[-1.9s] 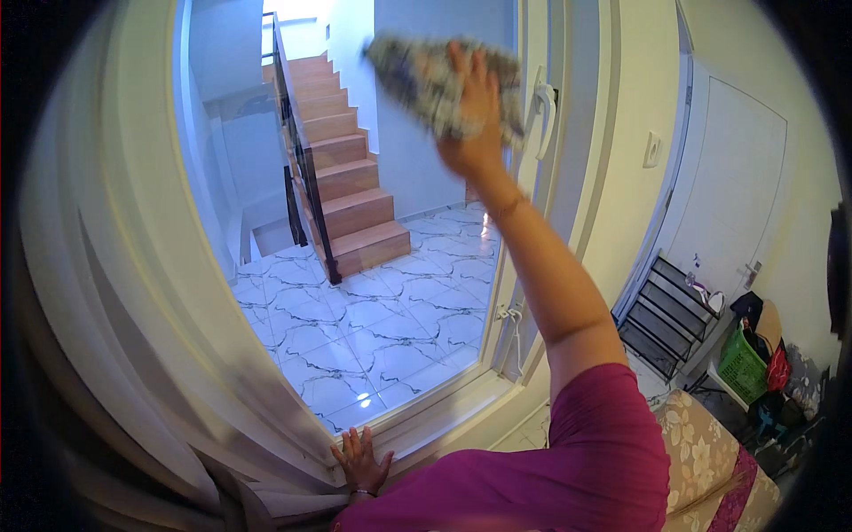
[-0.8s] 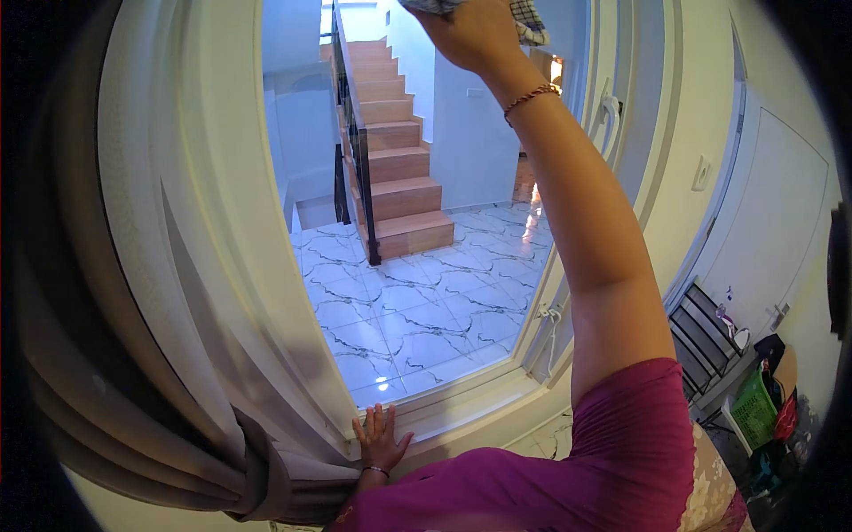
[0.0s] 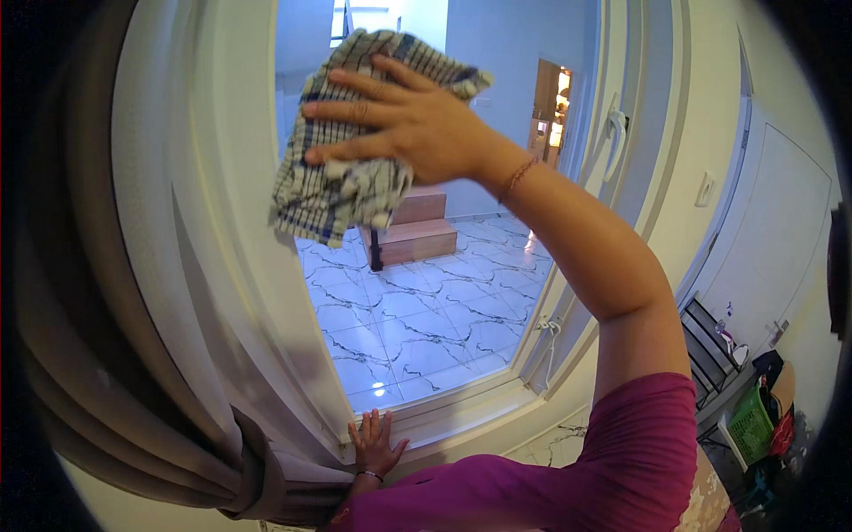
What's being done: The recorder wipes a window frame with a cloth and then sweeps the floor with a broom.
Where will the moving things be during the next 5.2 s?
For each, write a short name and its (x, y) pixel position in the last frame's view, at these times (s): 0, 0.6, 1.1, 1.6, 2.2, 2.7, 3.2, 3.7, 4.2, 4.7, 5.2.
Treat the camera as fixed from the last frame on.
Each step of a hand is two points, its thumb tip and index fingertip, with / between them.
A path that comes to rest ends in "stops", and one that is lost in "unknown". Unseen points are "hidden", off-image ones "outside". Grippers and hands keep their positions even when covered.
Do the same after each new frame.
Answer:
blue and white checkered cloth: (362, 130) (464, 28) (511, 34) (531, 48) (553, 69) (538, 120) (445, 413) (489, 408) (491, 407) (431, 426) (295, 267)
right hand: (373, 136)/(322, 129) (451, 46)/(436, 12) (467, 46)/(464, 5) (506, 63)/(504, 28) (515, 74)/(514, 38) (512, 117)/(512, 80) (444, 429)/(434, 408) (487, 422)/(480, 404) (495, 422)/(485, 401) (449, 430)/(435, 427) (469, 425)/(457, 410)

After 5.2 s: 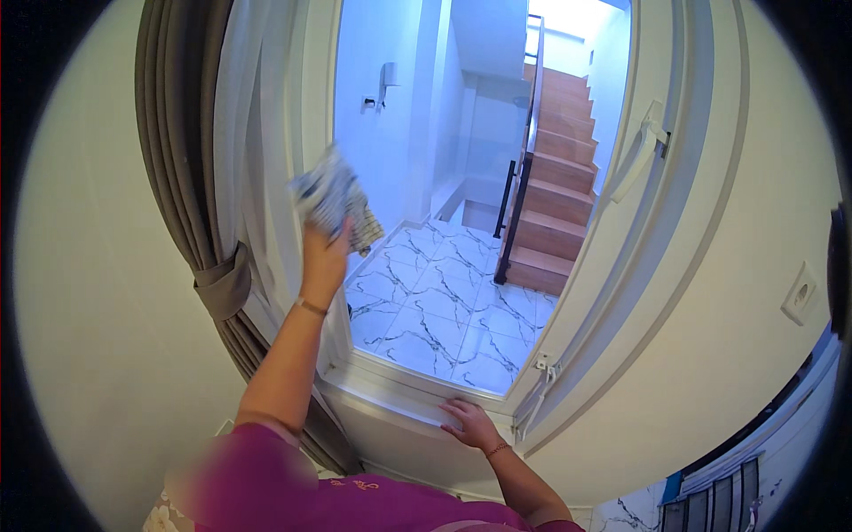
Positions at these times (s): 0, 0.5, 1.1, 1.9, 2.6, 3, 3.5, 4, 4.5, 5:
blue and white checkered cloth: (334, 199) (484, 70) outside (369, 13) (504, 262) (526, 123) (435, 81) (431, 66) (324, 166) (287, 91)
left hand: (357, 227)/(350, 210) (481, 93)/(509, 74) outside outside (500, 275)/(535, 275) (540, 162)/(570, 139) (457, 121)/(453, 92) (446, 102)/(465, 74) (353, 179)/(327, 150) (352, 51)/(323, 27)

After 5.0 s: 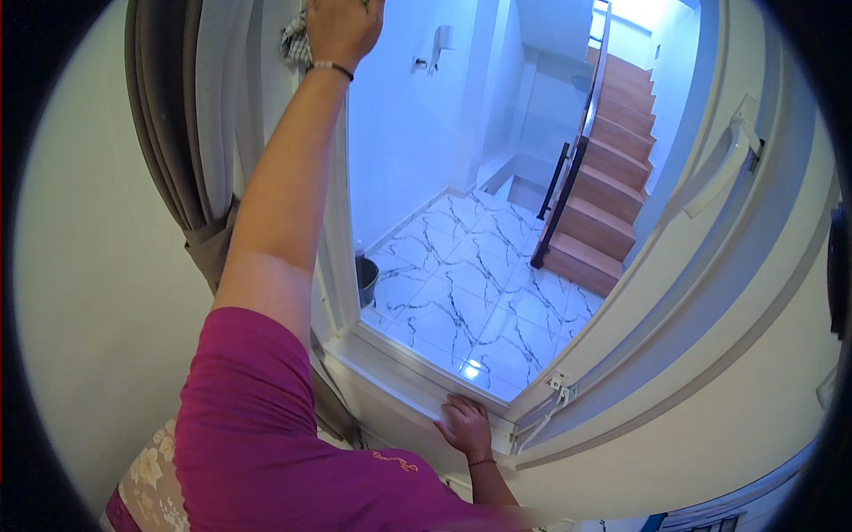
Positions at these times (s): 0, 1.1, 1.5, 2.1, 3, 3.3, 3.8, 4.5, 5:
blue and white checkered cloth: (301, 37) (355, 358) (430, 402) (577, 317) hidden hidden hidden (603, 199) (694, 401)
left hand: outside (369, 380)/(377, 359) (435, 422)/(442, 412) (396, 384)/(407, 355) stops
right hand: (437, 422)/(446, 409) (440, 422)/(449, 407) (438, 427)/(450, 402) (513, 334)/(546, 309) unknown

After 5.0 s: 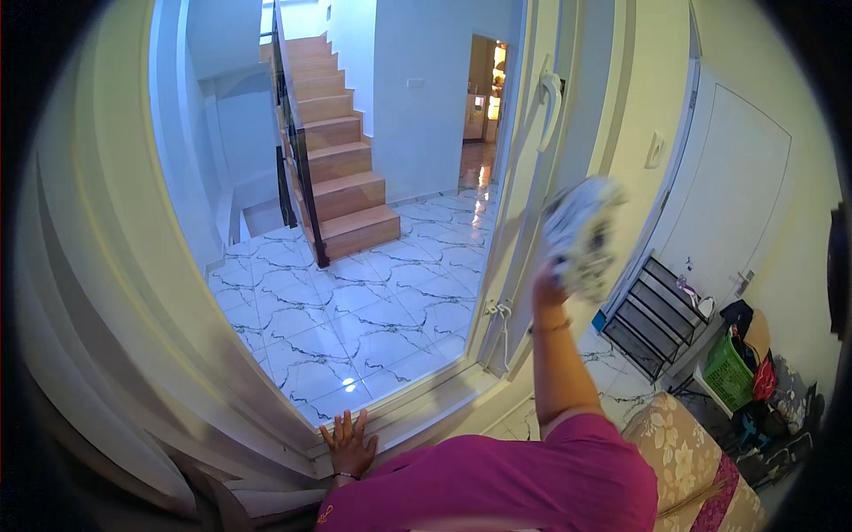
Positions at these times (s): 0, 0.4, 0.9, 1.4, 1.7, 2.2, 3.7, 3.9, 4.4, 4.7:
blue and white checkered cloth: (583, 237) (461, 222) (482, 193) (420, 281) (394, 323) (426, 300) (451, 408) (465, 398) (465, 397) (436, 423)
right hand: (552, 243)/(566, 226) (449, 238)/(455, 204) (443, 213)/(460, 174) (410, 284)/(402, 255) (385, 331)/(372, 302) (405, 310)/(413, 270) (455, 423)/(448, 407) (461, 416)/(459, 397) (466, 412)/(462, 393) (445, 435)/(434, 419)

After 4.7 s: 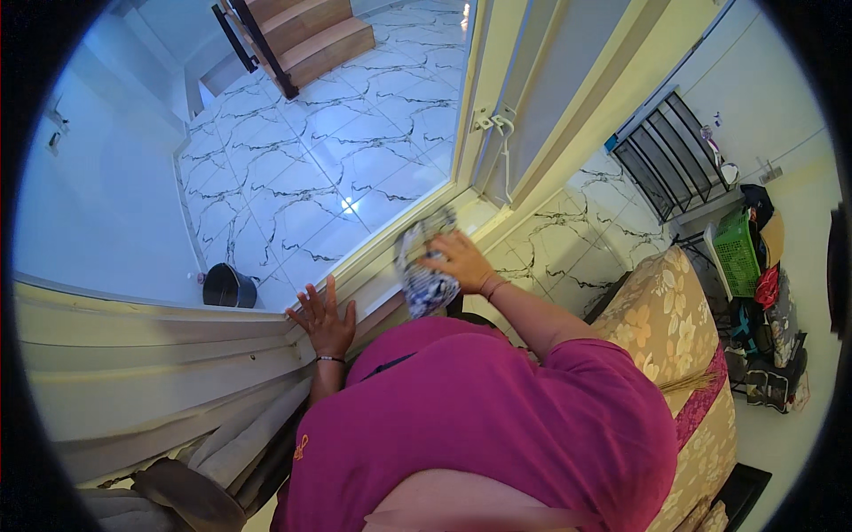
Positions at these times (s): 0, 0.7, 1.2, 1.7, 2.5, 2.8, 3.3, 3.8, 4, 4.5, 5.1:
blue and white checkered cloth: (426, 263) (462, 230) (457, 233) (442, 245) (492, 183) (373, 243) (385, 215) (384, 214) (369, 277) (308, 224) hidden
right hand: (438, 277)/(423, 260) (465, 247)/(458, 221) (458, 250)/(451, 225) (448, 253)/(442, 227) (474, 191)/(477, 183) (382, 240)/(382, 205) (391, 224)/(369, 202) (386, 232)/(365, 203) (386, 288)/(355, 275) (440, 281)/(415, 255) (441, 285)/(416, 258)

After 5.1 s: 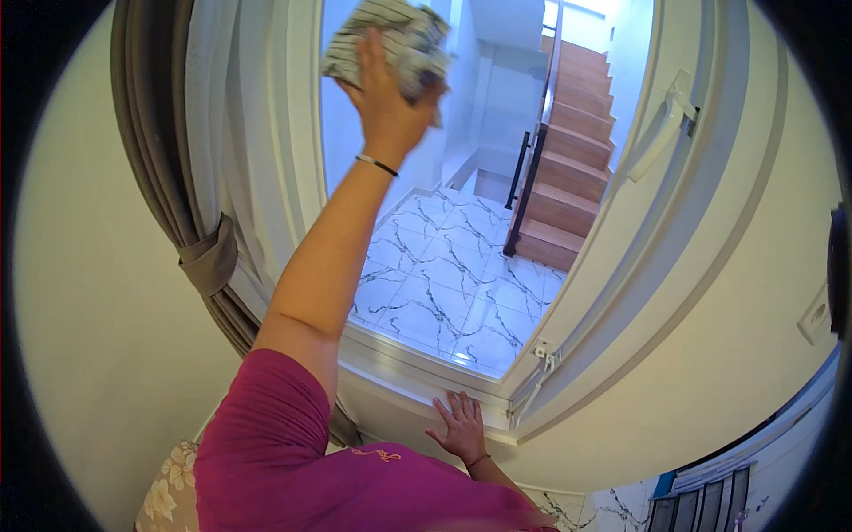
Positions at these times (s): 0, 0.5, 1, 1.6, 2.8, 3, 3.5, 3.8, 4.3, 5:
blue and white checkered cloth: (389, 56) (343, 20) (434, 1) (344, 246) (389, 373) (408, 385) (348, 345) (397, 341) (396, 239) (546, 258)
left hand: (450, 90)/(399, 35) (403, 49)/(353, 1) (435, 37)/outside (364, 278)/(356, 242) (391, 401)/(399, 377) (405, 404)/(409, 377) (368, 369)/(356, 346) (405, 359)/(386, 330) (421, 271)/(406, 233) (519, 291)/(558, 272)

